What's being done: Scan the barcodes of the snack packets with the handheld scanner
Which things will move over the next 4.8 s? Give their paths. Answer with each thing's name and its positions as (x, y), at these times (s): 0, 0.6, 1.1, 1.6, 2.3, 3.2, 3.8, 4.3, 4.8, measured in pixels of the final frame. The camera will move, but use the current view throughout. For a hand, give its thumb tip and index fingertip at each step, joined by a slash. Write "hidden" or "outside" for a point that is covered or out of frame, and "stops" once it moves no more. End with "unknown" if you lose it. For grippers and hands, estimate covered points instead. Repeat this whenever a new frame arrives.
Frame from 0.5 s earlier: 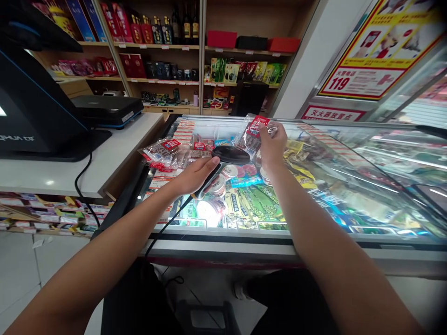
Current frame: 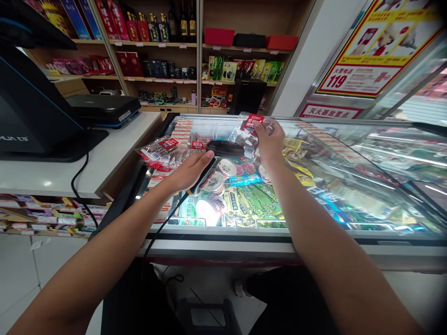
black and yellow handheld barcode scanner: (214, 157) (176, 133) (183, 138) (203, 152) (190, 143) (186, 138) (197, 147) (207, 152) (205, 151)
clear snack packet with red label: (250, 132) (251, 157) (251, 157) hidden hidden hidden hidden hidden hidden
clear snack packet with red label: hidden (202, 149) (202, 149) (222, 126) (235, 133) (243, 150) hidden hidden hidden
clear snack packet with red label: hidden hidden hidden hidden (205, 153) (205, 153) (220, 135) (233, 124) (233, 124)
left hand: (214, 148)/(211, 170) (168, 110)/(182, 134) (180, 117)/(190, 140) (199, 131)/(208, 156) (182, 118)/(197, 144) (178, 116)/(194, 139) (196, 127)/(201, 152) (210, 143)/(205, 165) (207, 143)/(197, 159)
right hand: (255, 123)/(259, 124) (213, 147)/(220, 146) (209, 156)/(212, 154) (231, 134)/(228, 130) (246, 136)/(239, 140) (202, 156)/(218, 153) (228, 137)/(228, 140) (243, 128)/(241, 132) (244, 126)/(242, 132)

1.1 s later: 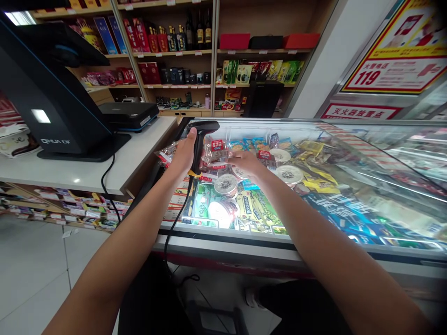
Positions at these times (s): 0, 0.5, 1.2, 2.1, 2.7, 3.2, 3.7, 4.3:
black and yellow handheld barcode scanner: (200, 141) (218, 155) (205, 146) (202, 142) (212, 150) (222, 155) (219, 154) (203, 142)
clear snack packet with red label: (217, 152) (236, 130) (249, 136) (258, 153) hidden hidden hidden hidden
clear snack packet with red label: hidden hidden (219, 156) (219, 156) (234, 139) (248, 128) (248, 127) (262, 153)
left hand: (198, 122)/(205, 144) (215, 135)/(222, 159) (200, 123)/(212, 148) (195, 121)/(209, 143) (212, 131)/(216, 155) (225, 147)/(219, 167) (223, 147)/(212, 162) (199, 121)/(207, 144)
right hand: (223, 159)/(226, 157) (246, 138)/(242, 133) (261, 139)/(254, 144) (216, 159)/(232, 156) (242, 140)/(243, 143) (258, 132)/(256, 135) (259, 130)/(257, 135) (275, 147)/(275, 147)

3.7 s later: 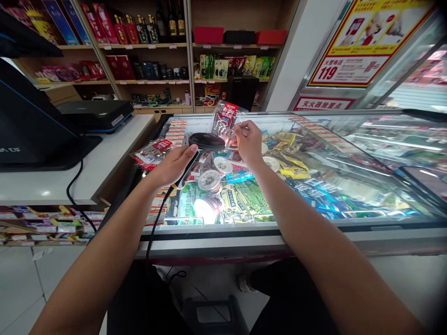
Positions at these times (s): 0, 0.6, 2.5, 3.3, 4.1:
black and yellow handheld barcode scanner: (196, 151) (179, 139) (195, 152) (174, 137) hidden
clear snack packet with red label: (225, 122) (241, 147) hidden hidden hidden
clear snack packet with red label: hidden (199, 153) (218, 127) (230, 145) (228, 146)
left hand: (198, 143)/(190, 159) (171, 118)/(184, 141) (196, 138)/(196, 158) (166, 118)/(179, 143) unknown
right hand: (235, 124)/(234, 130) (253, 140)/(252, 139) (227, 134)/(227, 131) (237, 144)/(240, 133) unknown

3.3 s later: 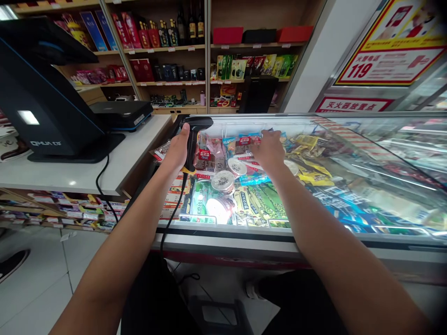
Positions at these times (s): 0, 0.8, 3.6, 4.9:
black and yellow handheld barcode scanner: (193, 137) hidden (214, 153) (164, 126)
clear snack packet with red label: (206, 159) (206, 159) hidden (231, 152)

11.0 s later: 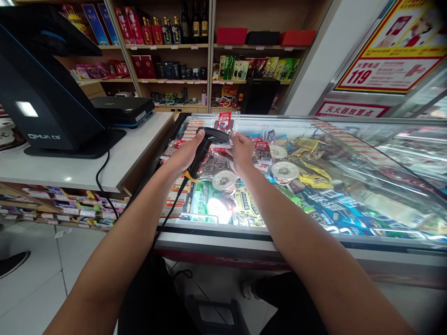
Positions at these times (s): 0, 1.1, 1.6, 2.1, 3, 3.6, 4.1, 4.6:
black and yellow handheld barcode scanner: (205, 146) hidden (171, 128) (204, 144) (219, 154) (170, 127) (172, 128) (197, 139)
clear snack packet with red label: (223, 130) (230, 147) (230, 147) hidden hidden hidden hidden hidden
clear snack packet with red label: hidden (189, 151) (192, 147) (239, 136) (241, 132) (227, 148) (227, 148) hidden
clear snack packet with red label: hidden hidden hidden (175, 151) (175, 151) (175, 151) (181, 150) (219, 122)
right hand: (232, 134)/(229, 135) (182, 148)/(193, 145) (195, 142)/(192, 143) (255, 123)/(253, 125) (256, 124)/(254, 126) (200, 149)/(199, 147) (190, 154)/(191, 153) (228, 132)/(227, 130)

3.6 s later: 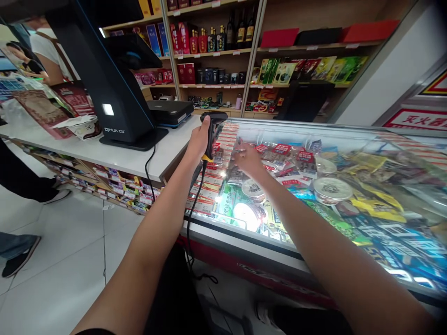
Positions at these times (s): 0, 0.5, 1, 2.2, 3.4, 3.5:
black and yellow handheld barcode scanner: (212, 129) (214, 130) (238, 143) (209, 128) (231, 143) (231, 143)
clear snack packet with red label: (217, 152) (220, 151) (262, 128) (247, 153) hidden hidden
clear snack packet with red label: hidden hidden hidden (216, 152) (251, 128) (250, 127)
left hand: (208, 112)/(217, 132) (208, 112)/(219, 130) (236, 122)/(237, 147) (197, 107)/(219, 126) (230, 121)/(236, 147) (231, 123)/(236, 148)
right hand: (235, 153)/(235, 150) (224, 156)/(225, 156) (267, 138)/(266, 136) (250, 148)/(248, 144) (260, 141)/(258, 138) (259, 142)/(258, 138)

